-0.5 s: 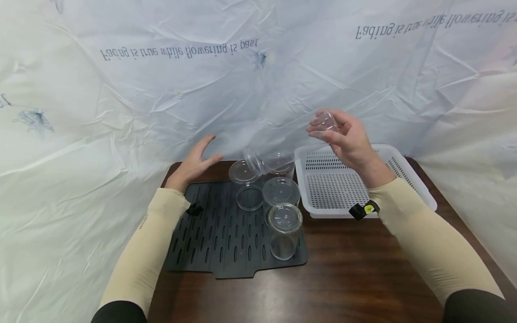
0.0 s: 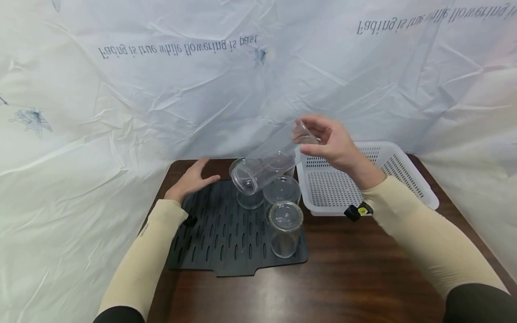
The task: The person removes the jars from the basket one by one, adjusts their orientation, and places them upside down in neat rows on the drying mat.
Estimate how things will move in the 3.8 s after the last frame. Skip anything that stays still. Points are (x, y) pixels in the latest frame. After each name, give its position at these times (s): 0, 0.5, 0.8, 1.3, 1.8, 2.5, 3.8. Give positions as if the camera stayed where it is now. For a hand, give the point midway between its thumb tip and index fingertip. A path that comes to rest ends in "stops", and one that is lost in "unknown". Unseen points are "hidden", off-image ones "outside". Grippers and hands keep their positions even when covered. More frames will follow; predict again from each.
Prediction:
tall clear plastic jar: (275, 156) (269, 169) (264, 173) (258, 184) (253, 191) (252, 199) (251, 204)
left hand: (214, 167) (216, 184) (217, 191) stops
right hand: (299, 135) (284, 148) (276, 155) (261, 170) (252, 179) (246, 187) (244, 194)

